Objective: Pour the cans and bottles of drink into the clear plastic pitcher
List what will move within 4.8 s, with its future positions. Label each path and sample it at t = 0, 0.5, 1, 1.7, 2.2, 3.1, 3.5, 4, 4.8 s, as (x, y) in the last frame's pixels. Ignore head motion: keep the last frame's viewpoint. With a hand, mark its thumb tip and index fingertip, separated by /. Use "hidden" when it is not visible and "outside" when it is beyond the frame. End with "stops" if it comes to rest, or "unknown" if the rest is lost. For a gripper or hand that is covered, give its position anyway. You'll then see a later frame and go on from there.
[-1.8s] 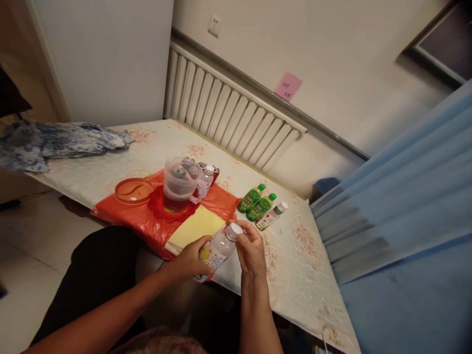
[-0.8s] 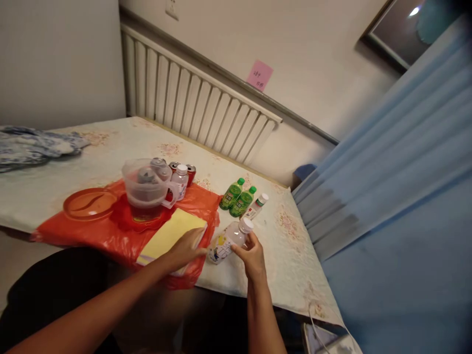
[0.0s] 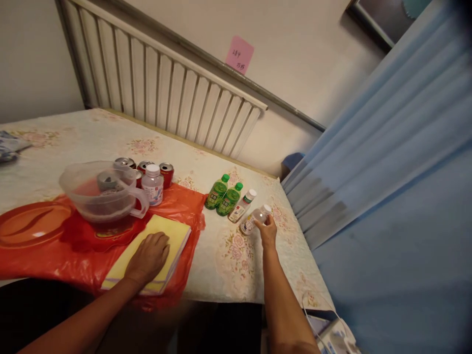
right hand: (255, 219)/(262, 212) (252, 217)/(259, 209) (243, 226)/(248, 223) (243, 226)/(248, 223) (243, 227)/(248, 223) (244, 233)/(252, 227) (244, 238)/(250, 231) (245, 236)/(252, 229) (246, 234)/(249, 227)

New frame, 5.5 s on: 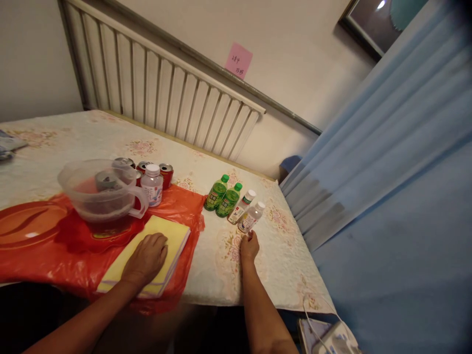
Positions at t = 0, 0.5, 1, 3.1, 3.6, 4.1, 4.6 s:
clear bottle with red fruit label: (152, 187) (152, 187) (152, 187) (173, 230) (168, 239) (166, 242) (156, 247)
white bottle cap: (153, 169) (153, 169) (153, 169) (178, 211) (152, 216) (170, 210) hidden
left hand: (166, 246)/(168, 243) (163, 247)/(167, 245) (164, 248)/(169, 245) (165, 252)/(168, 222) (157, 256)/(164, 231) (147, 265)/(159, 239) (132, 277)/(155, 239)
right hand: (246, 236)/(250, 230) (245, 240)/(246, 236) (230, 244)/(232, 240) (167, 232)/(179, 216) (164, 220)/(174, 212) (181, 214)/(188, 206) (158, 233)/(164, 228)

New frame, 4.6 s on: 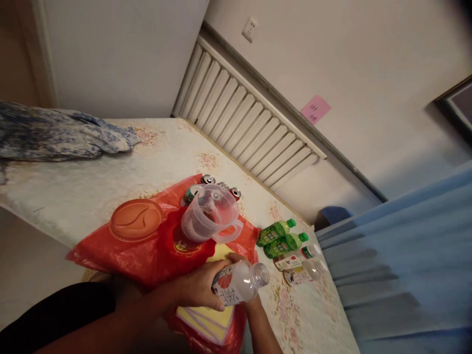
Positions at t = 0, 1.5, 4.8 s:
clear bottle with red fruit label: (240, 282) (221, 234) (217, 228)
clear plastic pitcher: (209, 214) (274, 210) (280, 237)
left hand: (221, 311)/(235, 269) (209, 253)/(216, 230) (203, 243)/(210, 228)
right hand: (233, 261)/(233, 254) (312, 203)/(317, 223) (300, 204)/(312, 221)

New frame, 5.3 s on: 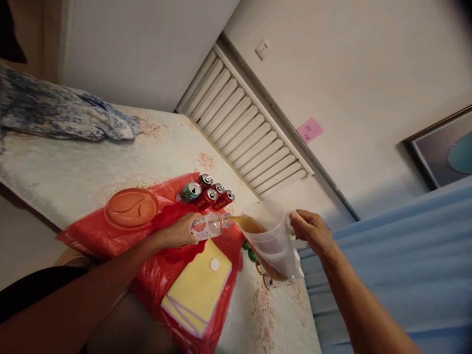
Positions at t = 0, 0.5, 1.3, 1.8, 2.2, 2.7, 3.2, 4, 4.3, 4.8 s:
clear bottle with red fruit label: (210, 226) (210, 226) (209, 219) (187, 188) (178, 181) (176, 182) (168, 226) (248, 327) (253, 335) (258, 335)
white bottle cap: (215, 265) (215, 265) (215, 265) (215, 265) (215, 265) (215, 265) (218, 268) (314, 340) (321, 353) outside
clear plastic pitcher: (270, 239) (263, 241) (251, 238) (216, 218) (201, 214) (207, 215) stops
left hand: (197, 240)/(203, 226) (196, 240)/(203, 227) (195, 235)/(202, 217) (188, 205)/(181, 187) (182, 200)/(172, 185) (179, 202)/(169, 187) (175, 247)/(161, 224) (226, 343)/(230, 299) (229, 349)/(234, 309) (232, 353)/(238, 316)
right hand: (289, 212)/(295, 228) (286, 216)/(294, 230) (285, 222)/(287, 241) (262, 211)/(258, 227) (237, 216)/(233, 232) (229, 247)/(232, 243) (214, 269)/(215, 263) (286, 329)/(282, 303) (293, 340)/(288, 315) (296, 341)/(293, 322)

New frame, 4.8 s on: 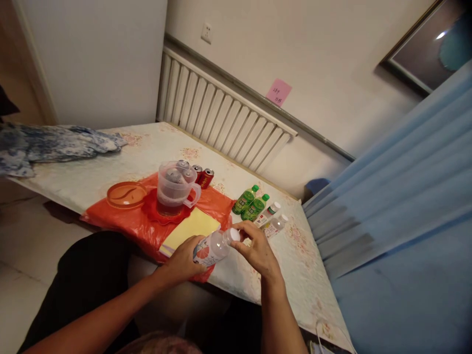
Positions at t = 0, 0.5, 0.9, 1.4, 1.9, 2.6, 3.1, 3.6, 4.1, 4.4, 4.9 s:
clear bottle with red fruit label: (213, 248) (215, 243) (226, 247) (275, 249) (286, 242) (285, 240) stops
white bottle cap: (235, 235) (231, 227) (241, 233) (295, 241) (302, 233) (300, 231) stops
left hand: (203, 265)/(208, 246) (205, 262)/(210, 238) (214, 268)/(222, 243) (202, 230)/(201, 230) stops
right hand: (229, 239)/(230, 231) (220, 254)/(224, 230) (218, 262)/(223, 244) (273, 253)/(278, 250) (283, 244)/(288, 245) unknown

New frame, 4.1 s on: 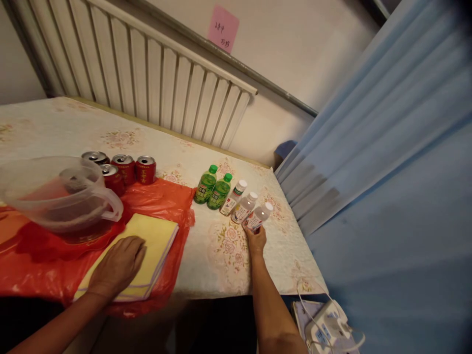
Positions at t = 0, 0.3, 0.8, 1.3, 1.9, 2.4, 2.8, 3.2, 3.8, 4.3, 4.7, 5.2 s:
left hand: (146, 248)/(146, 244) (146, 248)/(146, 245) (146, 248)/(146, 245) (146, 247)/(146, 245) (146, 248)/(145, 246) (143, 248)/(145, 247) (141, 249)/(144, 251) (141, 250)/(143, 252) (149, 235)/(151, 238) (147, 235)/(146, 240) (145, 236)/(143, 240) (144, 241)/(144, 242)
right hand: (246, 225)/(252, 226) (246, 225)/(252, 226) (246, 226)/(252, 226) (246, 225)/(252, 224) (246, 225)/(252, 224) (245, 228)/(253, 225) (248, 234)/(257, 230) (235, 249)/(239, 244) (226, 250)/(226, 249) stops

